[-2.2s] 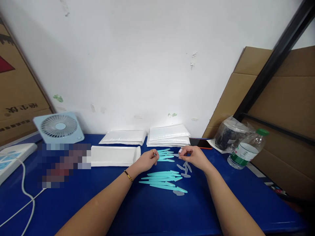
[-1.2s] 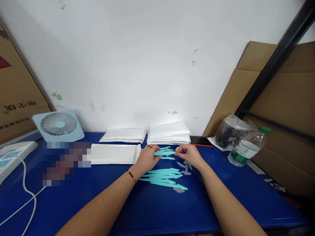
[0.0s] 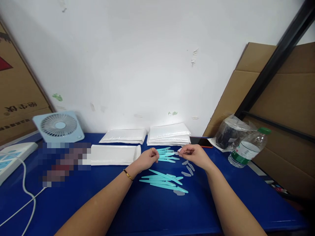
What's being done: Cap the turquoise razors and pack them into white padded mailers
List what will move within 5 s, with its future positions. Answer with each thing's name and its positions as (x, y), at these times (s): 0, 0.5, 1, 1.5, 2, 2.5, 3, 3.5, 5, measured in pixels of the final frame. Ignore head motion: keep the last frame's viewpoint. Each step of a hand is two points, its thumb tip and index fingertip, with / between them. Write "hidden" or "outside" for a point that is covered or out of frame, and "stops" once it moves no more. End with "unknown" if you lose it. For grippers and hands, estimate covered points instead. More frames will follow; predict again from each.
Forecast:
turquoise razor: hidden hidden hidden (167, 178) (167, 178) (167, 178) (167, 178) (167, 178) (165, 161)
turquoise razor: hidden hidden (160, 174) (160, 174) (160, 174) (164, 174) (163, 163) (164, 164) hidden
left hand: (160, 156)/(159, 158) (159, 157)/(160, 152) (160, 163)/(158, 163) (161, 160)/(159, 160) (162, 165)/(158, 159) (164, 174)/(161, 170) (158, 163)/(157, 164) stops
right hand: (180, 156)/(181, 154) (178, 157)/(178, 155) (183, 165)/(184, 164) (179, 163)/(179, 163) (191, 174)/(190, 169) (191, 171)/(188, 169) (180, 167)/(178, 169) (174, 163)/(172, 167) (185, 163)/(183, 164)

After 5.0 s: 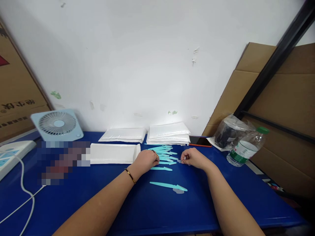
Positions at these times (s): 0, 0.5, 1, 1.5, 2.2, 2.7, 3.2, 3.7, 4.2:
turquoise razor: (168, 186) (168, 186) (168, 186) (168, 186) (168, 186) (168, 186) (168, 186) (168, 193) (169, 193)
translucent razor cap: (179, 191) (179, 191) (179, 191) (179, 191) (179, 191) (179, 191) (179, 191) (189, 194) (183, 195)
translucent razor cap: hidden hidden hidden (187, 167) (175, 168) (173, 168) hidden hidden hidden
left hand: (157, 162)/(157, 164) (155, 159)/(153, 163) (158, 158)/(155, 162) (159, 170)/(158, 169) (159, 170)/(159, 170) (160, 168)/(160, 169) (167, 176)/(165, 171) (158, 188)/(159, 191) (161, 190)/(161, 192)
right hand: (184, 162)/(182, 162) (181, 161)/(180, 163) (176, 161)/(174, 163) (189, 169)/(188, 167) (178, 169)/(177, 170) (177, 169)/(175, 170) (180, 179)/(178, 180) (196, 199)/(191, 197) (187, 198)/(185, 197)

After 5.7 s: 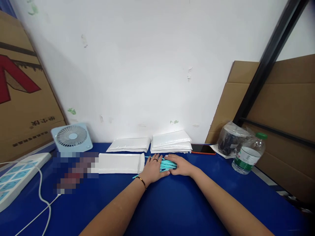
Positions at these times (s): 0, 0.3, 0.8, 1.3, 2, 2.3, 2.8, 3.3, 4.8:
bunch of turquoise razors: (165, 165) (167, 170) (162, 180) (162, 194) (170, 195) (173, 199) (172, 194) hidden (212, 187)
left hand: (170, 172)/(164, 156) (170, 172)/(168, 168) (157, 191)/(152, 174) (156, 202)/(154, 184) (171, 206)/(167, 185) (166, 201)/(166, 190) (167, 193)/(166, 188) (174, 179)/(174, 178) (110, 178)/(126, 154)
right hand: (171, 172)/(165, 157) (175, 175)/(169, 169) (180, 181)/(172, 176) (187, 195)/(174, 182) (171, 200)/(169, 181) (177, 204)/(169, 190) (181, 197)/(174, 183) (160, 177)/(155, 172) (196, 177)/(199, 181)

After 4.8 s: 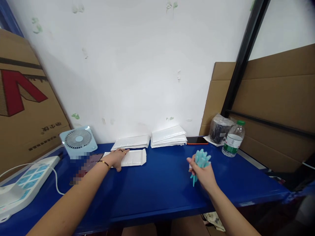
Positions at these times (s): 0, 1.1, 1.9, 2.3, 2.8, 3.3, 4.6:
white padded mailer: (125, 158) (166, 158) (166, 157) (168, 155) (173, 139) (171, 183) (130, 137)
bunch of turquoise razors: (200, 163) (192, 147) (175, 129) hidden hidden hidden hidden
left hand: (118, 171)/(130, 150) (159, 168)/(165, 157) (171, 156)/(166, 143) (171, 159)/(168, 143) (165, 149)/(163, 132) (162, 215)/(169, 203) (133, 140)/(132, 140)
right hand: (189, 158)/(192, 162) (193, 137)/(189, 144) (166, 131)/(167, 133) (173, 133)/(167, 126) (179, 136)/(176, 134) (185, 207)/(182, 204) (152, 133)/(151, 133)

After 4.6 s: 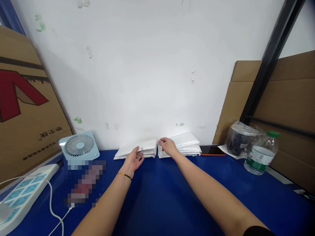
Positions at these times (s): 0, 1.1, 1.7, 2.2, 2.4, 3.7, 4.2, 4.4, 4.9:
white padded mailer: (180, 140) (183, 173) (179, 170) (170, 161) (166, 163) (146, 180) (132, 179) stops
bunch of turquoise razors: hidden hidden hidden hidden (191, 179) (191, 187) stops
turquoise razor: hidden hidden hidden hidden hidden (182, 171) (179, 169) (180, 168) (175, 166)
left hand: (139, 149)/(138, 149) (164, 168)/(179, 167) (159, 155)/(162, 149) (164, 152)/(165, 143) (155, 153)/(154, 142) (165, 187)/(162, 162) (159, 178)/(153, 164) (174, 169)/(172, 163) (171, 167)/(172, 164)
right hand: (161, 143)/(160, 142) (194, 169)/(191, 166) (214, 180)/(207, 172) (187, 172)/(188, 178) (192, 165)/(191, 173) (197, 166)/(194, 167) (191, 169)/(192, 170) (188, 169)/(189, 168) (194, 167)/(195, 167)

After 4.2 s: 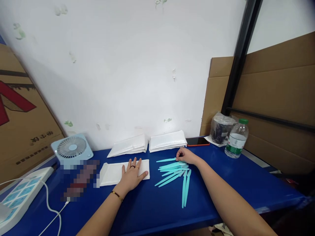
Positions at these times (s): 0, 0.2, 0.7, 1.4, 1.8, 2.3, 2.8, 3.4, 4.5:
left hand: (147, 169)/(143, 158) (160, 160)/(160, 155) (159, 159)/(161, 156) (160, 159)/(159, 161) (162, 162)/(161, 162) (159, 161)/(159, 163) (162, 167)/(160, 168) (163, 168)/(161, 168) (158, 165)/(156, 162)
right hand: (176, 159)/(178, 160) (173, 159)/(175, 158) (179, 157)/(180, 157) (178, 157)/(180, 158) (182, 162)/(183, 161) (178, 160)/(179, 159) (176, 165)/(179, 164) (181, 167)/(183, 166) (183, 162)/(185, 161)

